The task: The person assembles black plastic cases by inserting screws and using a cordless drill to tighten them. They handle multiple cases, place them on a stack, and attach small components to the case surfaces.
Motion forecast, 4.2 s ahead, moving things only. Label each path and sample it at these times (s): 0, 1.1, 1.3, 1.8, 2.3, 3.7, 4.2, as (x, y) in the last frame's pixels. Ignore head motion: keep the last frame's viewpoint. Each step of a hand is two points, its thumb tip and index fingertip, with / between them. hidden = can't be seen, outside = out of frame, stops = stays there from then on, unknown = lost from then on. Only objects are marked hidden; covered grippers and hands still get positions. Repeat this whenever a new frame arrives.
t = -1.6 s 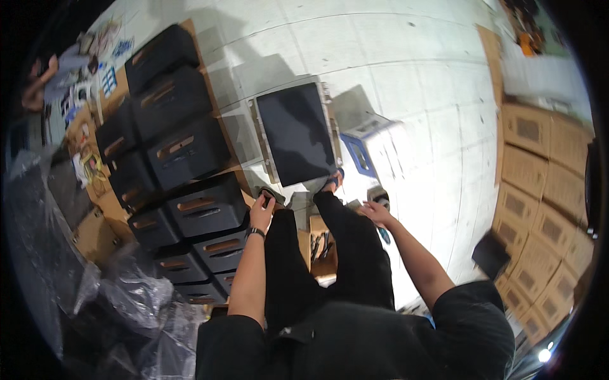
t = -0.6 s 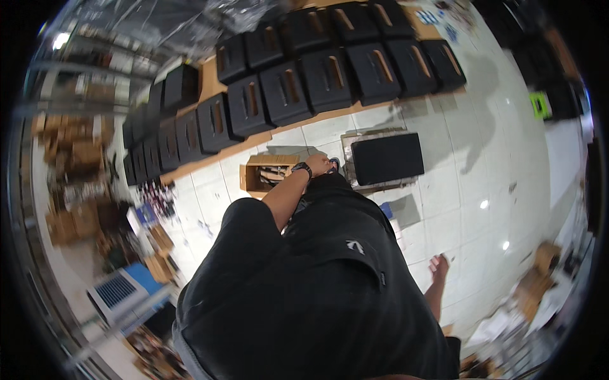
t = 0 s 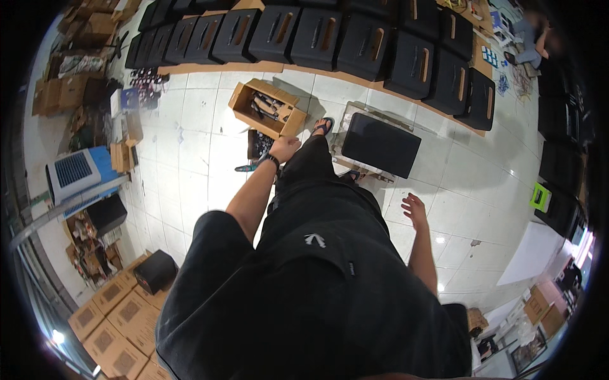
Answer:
black plastic case: (381, 144) (381, 144) (381, 144) (385, 148) (369, 161) (276, 244) (251, 245)
low rolling platform: (366, 169) (366, 169) (366, 169) (377, 174) (334, 171) (290, 246) (271, 235)
blue stool with foam seat: (357, 202) (357, 202) (357, 202) (357, 202) (357, 202) (357, 202) (359, 245)
left hand: (300, 144)/(296, 143) (299, 202)/(297, 203) (319, 223)/(316, 222) (369, 152)/(351, 136) (363, 172)/(339, 158) (270, 250)/(254, 261) (239, 247)/(234, 247)
right hand: (408, 199)/(408, 194) (422, 202)/(425, 194) (430, 197)/(436, 189) (413, 161)/(430, 155) (390, 164)/(410, 145) (276, 232)/(269, 217) (366, 259)/(356, 253)

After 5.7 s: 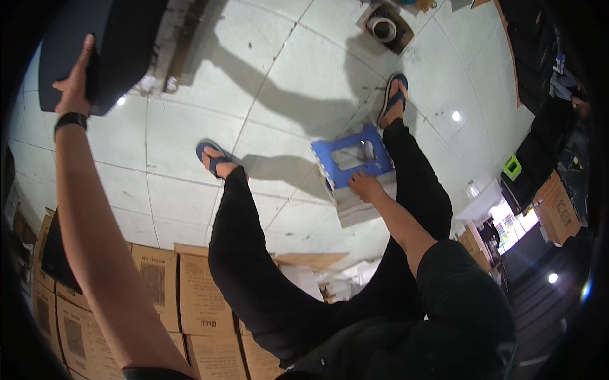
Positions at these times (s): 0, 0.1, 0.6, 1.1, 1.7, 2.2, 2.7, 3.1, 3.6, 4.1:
black plastic case: (100, 47) (97, 53) (94, 60) hidden hidden hidden hidden hidden hidden hidden
low rolling platform: (181, 47) (174, 53) (185, 40) outside hidden hidden hidden hidden hidden hidden
blue stool with foam seat: (356, 174) (346, 179) (264, 121) (248, 82) outside outside hidden outside outside hidden
left hand: (94, 40)/(64, 73) (75, 38)/(63, 69) (103, 62)/(64, 111) unknown
right hand: (362, 200)/(350, 180) (351, 202)/(341, 185) (258, 128)/(243, 93) (256, 108)/(267, 60) outside outside unknown

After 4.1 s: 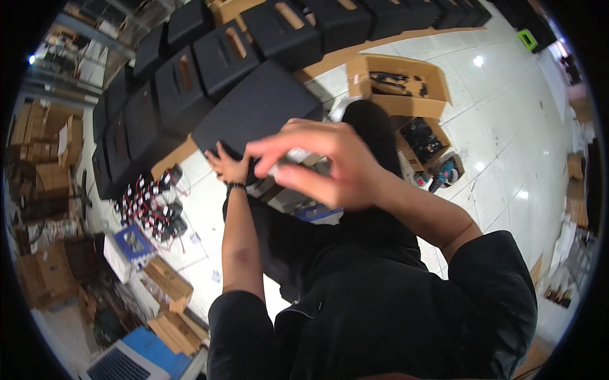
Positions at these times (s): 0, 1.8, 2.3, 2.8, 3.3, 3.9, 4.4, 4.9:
teal cordless drill: (440, 176) (430, 180) (428, 182) (419, 181) (415, 191) stops
handful of small black plastic feet: hidden hidden hidden hidden hidden hidden (414, 147) (411, 89)
left hand: (251, 150)/(218, 141) (203, 186)/(189, 179) (190, 195)/(182, 192) (196, 192)/(186, 189) (179, 219)/(173, 220) (193, 209)/(188, 214) (195, 206)/(191, 211) (203, 202)/(201, 206)
right hand: (283, 174)/(252, 148) (416, 185)/(421, 188) (437, 193)/(444, 185) (417, 194)/(427, 188) (413, 145)/(415, 137) (404, 150)/(409, 140) (412, 146)/(414, 145) (416, 86)/(407, 84)

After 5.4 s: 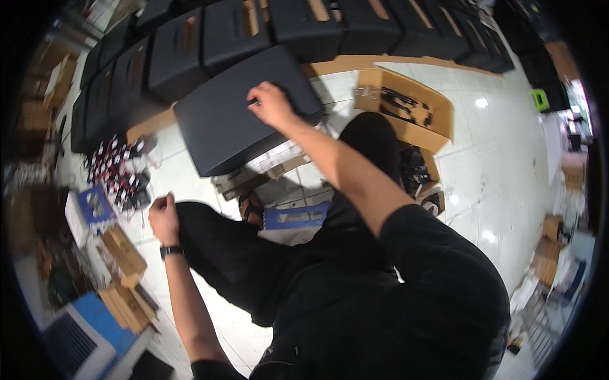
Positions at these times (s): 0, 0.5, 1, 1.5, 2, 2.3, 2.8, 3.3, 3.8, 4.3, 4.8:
round cup of screws: (430, 206) (430, 206) (430, 206) (430, 206) (424, 211) (421, 206) (402, 207) (433, 202) (298, 81) (216, 119) (216, 119)
small cardboard box of screws: (434, 199) (434, 199) (434, 199) (434, 199) (434, 199) (434, 200) (420, 199) hidden hidden hidden (416, 203)
left hand: (170, 193)/(167, 199) (157, 198)/(155, 201) (154, 181)/(150, 183) (151, 178)/(148, 181) (154, 177)/(151, 181) (154, 173)/(152, 177) (159, 174)/(160, 177) (175, 179)/(169, 183) (181, 173)/(177, 177) (161, 204)/(163, 206) (170, 185)/(168, 183)
right hand: (253, 106)/(253, 98) (366, 98)/(377, 82) (409, 216)/(416, 217) (405, 199)/(402, 194) (411, 215)/(413, 211) (406, 213)/(407, 206) (399, 212)/(405, 206) (437, 206)/(441, 205) (320, 77)/(314, 69) (245, 95)/(253, 86) (430, 165)/(448, 163)

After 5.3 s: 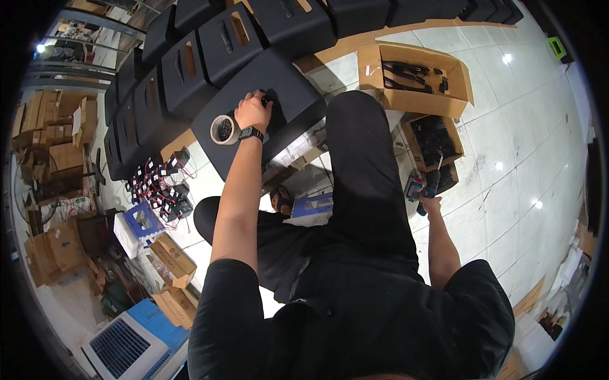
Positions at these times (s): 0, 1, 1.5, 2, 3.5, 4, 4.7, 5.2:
small black plastic foot: hidden (288, 102) (290, 103) (302, 103) stops
left hand: (267, 105)/(262, 97) (289, 108)/(283, 97) (291, 112)/(286, 99) (304, 109)/(300, 100) (302, 122)/(307, 106) (304, 125)/(308, 104) (332, 197)/(379, 179) (350, 216)/(384, 194)
right hand: (421, 196)/(439, 196) (315, 128)/(305, 86) (320, 113)/(302, 87) (323, 120)/(301, 87) (324, 114)/(302, 87) (323, 118)/(301, 87) (401, 235)/(400, 233) (390, 231)/(387, 226)

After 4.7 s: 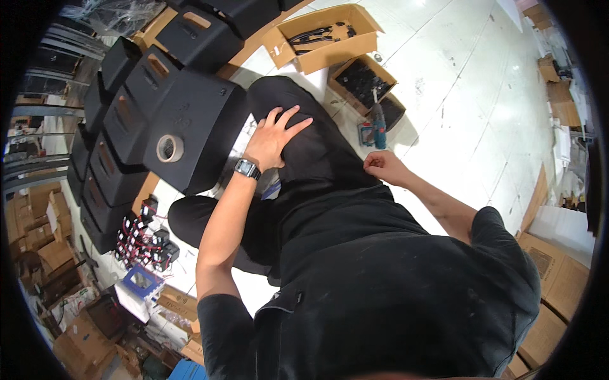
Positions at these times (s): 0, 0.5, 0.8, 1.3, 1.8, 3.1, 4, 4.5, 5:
smartphone: hidden hidden hidden (415, 144) (226, 143) (206, 174) (391, 178) hidden hidden
left hand: (278, 160)/(309, 121) (301, 168)/(319, 130) (301, 168)/(313, 128) (339, 166)/(330, 125) (182, 161)/(244, 118) (167, 185)/(216, 143) (341, 164)/(329, 165) (351, 168)/(342, 170) (225, 149)/(226, 152)
right hand: (365, 170)/(364, 169) (349, 168)/(344, 165) (356, 165)/(351, 162) (446, 142)/(444, 145) (308, 104)/(301, 115) (242, 193)/(212, 141) (394, 190)/(382, 160) (363, 178)/(355, 142) (316, 101)/(300, 86)

